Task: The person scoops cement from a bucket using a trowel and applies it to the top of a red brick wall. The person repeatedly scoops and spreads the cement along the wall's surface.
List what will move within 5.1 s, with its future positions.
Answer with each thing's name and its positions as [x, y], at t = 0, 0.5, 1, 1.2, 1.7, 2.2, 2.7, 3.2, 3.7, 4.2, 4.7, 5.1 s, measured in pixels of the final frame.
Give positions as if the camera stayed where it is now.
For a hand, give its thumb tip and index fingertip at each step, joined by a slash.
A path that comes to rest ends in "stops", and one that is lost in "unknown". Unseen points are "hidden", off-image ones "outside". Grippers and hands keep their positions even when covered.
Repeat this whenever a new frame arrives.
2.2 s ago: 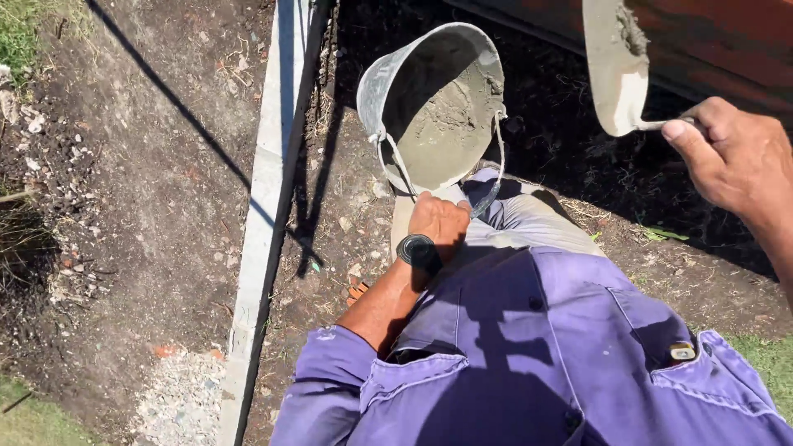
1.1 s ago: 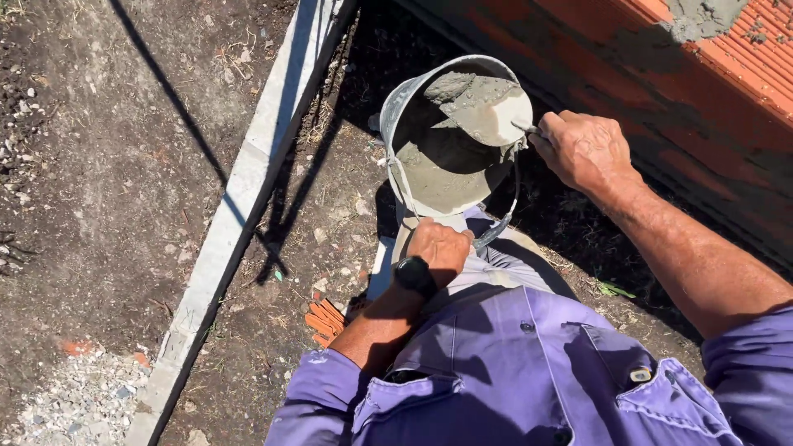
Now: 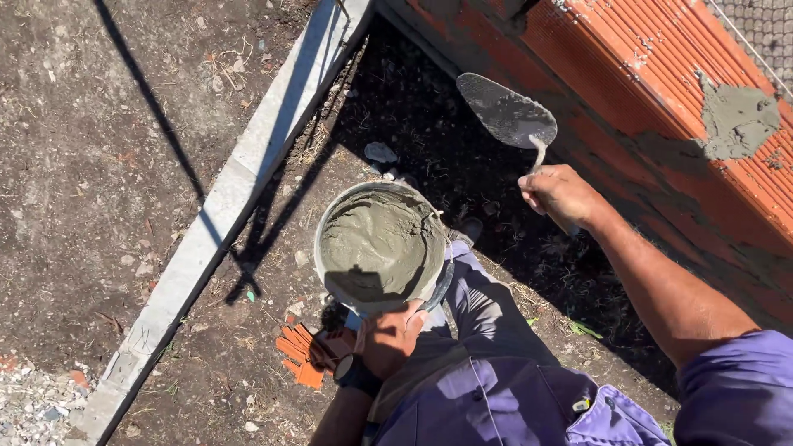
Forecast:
gray bucket of cement: [382, 249] [390, 230] [399, 211] [413, 207] [422, 207] [432, 199] [396, 226] [384, 226] [391, 219] [392, 206] [396, 200] [393, 187]
metal trowel with wooden handle: [511, 113] [556, 60] [567, 139] [463, 212] [448, 189] [456, 183] [532, 73] [544, 109] [574, 48] [602, 96] [510, 46] [542, 73]
left hand: [402, 312]/[413, 293] [428, 309]/[425, 299] [418, 292]/[422, 289] [442, 316]/[453, 292] [461, 316]/[467, 294] [463, 303]/[468, 291] [440, 312]/[440, 298] [434, 303]/[435, 288] [433, 299]/[433, 284] [432, 290]/[432, 278] [424, 285]/[427, 273] [426, 271]/[425, 258]
right hand: [524, 182]/[535, 208] [539, 115]/[542, 141] [564, 196]/[581, 223] [511, 231]/[529, 226] [481, 189]/[495, 191] [509, 213]/[524, 205] [564, 141]/[561, 161] [538, 175]/[543, 198] [555, 111]/[556, 154] [558, 164]/[549, 200] [546, 98]/[560, 116] [568, 139]/[576, 160]

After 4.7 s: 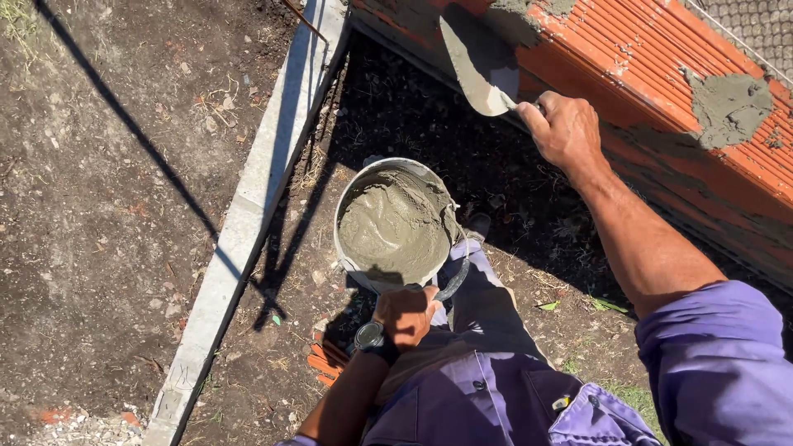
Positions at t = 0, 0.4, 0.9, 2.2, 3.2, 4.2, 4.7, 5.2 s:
gray bucket of cement: [394, 224] [390, 213] [410, 199] outside outside outside outside outside
metal trowel with wooden handle: [481, 62] [517, 86] [610, 98] outside outside outside outside outside
left hand: [435, 304]/[436, 290] [434, 291]/[432, 276] [443, 276]/[439, 267] outside [738, 441]/[732, 427] outside outside outside
right hand: [524, 109]/[541, 122] [552, 148]/[563, 166] [623, 171]/[626, 197] outside outside outside outside outside

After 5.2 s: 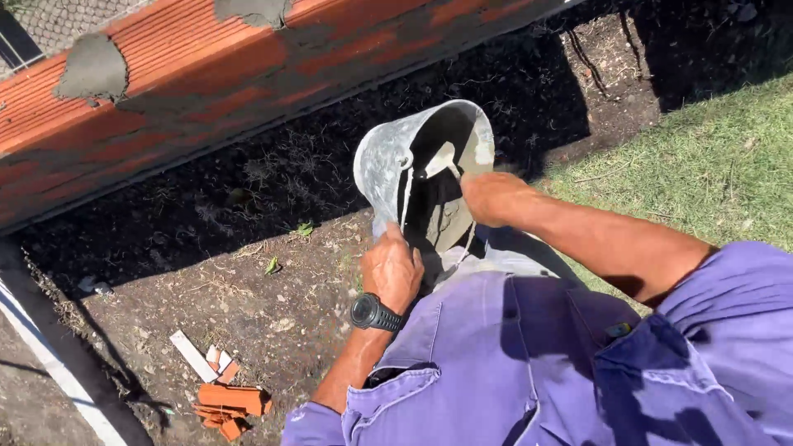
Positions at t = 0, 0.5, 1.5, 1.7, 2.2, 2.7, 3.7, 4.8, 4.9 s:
gray bucket of cement: [425, 183] [516, 169] [458, 127] [473, 128] [529, 110] [528, 120] [509, 117] stops
metal trowel with wooden handle: [439, 161] [534, 193] [467, 166] [484, 143] [591, 9] outside outside outside outside
left hand: [414, 244]/[398, 232] [485, 241]/[464, 223] [477, 212]/[452, 203] [487, 209]/[480, 204] [530, 193]/[535, 193] [527, 188]/[526, 179] [509, 188]/[511, 186] [513, 194]/[512, 188] [515, 194]/[513, 184]
right hand: [481, 197]/[489, 196] [579, 201]/[592, 201] [520, 195]/[535, 198] [561, 166]/[580, 160] [693, 22]/[735, 10] outside outside outside outside

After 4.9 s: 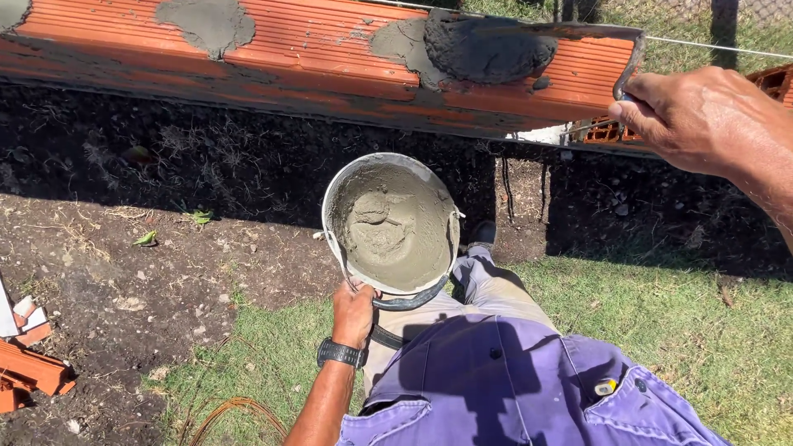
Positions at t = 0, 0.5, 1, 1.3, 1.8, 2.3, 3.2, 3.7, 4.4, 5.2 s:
gray bucket of cement: [390, 225] [389, 227] [387, 226] [388, 225] [391, 221] [398, 226] [397, 232] [401, 224] [401, 221] [407, 225]
metal trowel with wooden handle: [582, 31] [528, 93] [632, 16] [622, 23] [494, 25] [595, 55] [585, 58] [529, 53] [609, 39] [453, 115]
left hand: [370, 291]/[373, 282] [372, 295]/[374, 284] [368, 294]/[368, 288] [366, 294]/[368, 283] [367, 287]/[370, 284] [372, 289]/[375, 278] [371, 294]/[372, 287] [371, 290]/[371, 282] [373, 282]/[341, 273] [375, 286]/[368, 276]
right hand: [617, 112]/[653, 116] [575, 156]/[600, 158] [614, 56]/[632, 57] [610, 60]/[637, 66] [652, 59]/[662, 49] [700, 80]/[694, 56] [661, 108]/[680, 100] [609, 114]/[643, 110] [607, 65]/[625, 63] [472, 172]/[481, 189]

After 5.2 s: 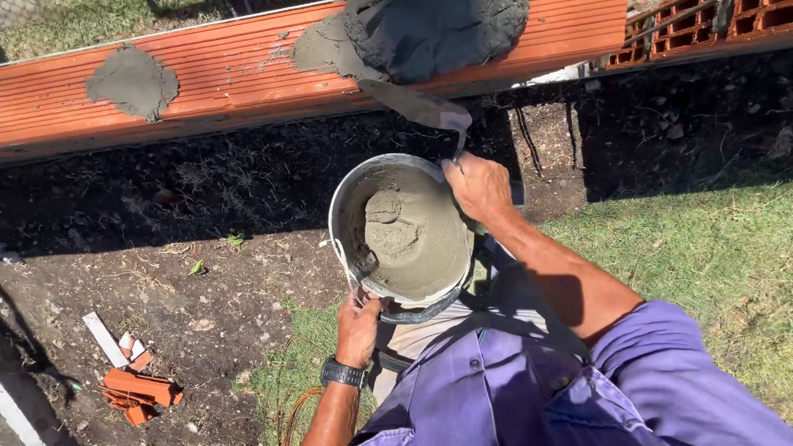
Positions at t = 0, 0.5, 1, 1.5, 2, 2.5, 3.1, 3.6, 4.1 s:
gray bucket of cement: [400, 230] [412, 238] [426, 242] [401, 237] [393, 228] [358, 217] [365, 221] [385, 236] [375, 232]
metal trowel with wooden handle: [418, 105] [635, 92] [457, 203] outside [684, 6] outside [474, 129] [480, 108] [657, 34]
left hand: [377, 303]/[371, 290] [383, 305]/[383, 297] [391, 302]/[380, 292] [373, 305]/[372, 303] [369, 294]/[370, 285] [357, 278]/[354, 276] [354, 293]/[359, 289] [368, 300]/[370, 297] [356, 291]/[354, 293]
right hand: [451, 164]/[468, 179] [620, 162]/[625, 193] [505, 245]/[528, 257] [624, 30]/[658, 36] [682, 93]/[671, 130] [729, 80]/[715, 109] [497, 231]/[515, 259] [497, 171]/[496, 170] [658, 112]/[645, 145]

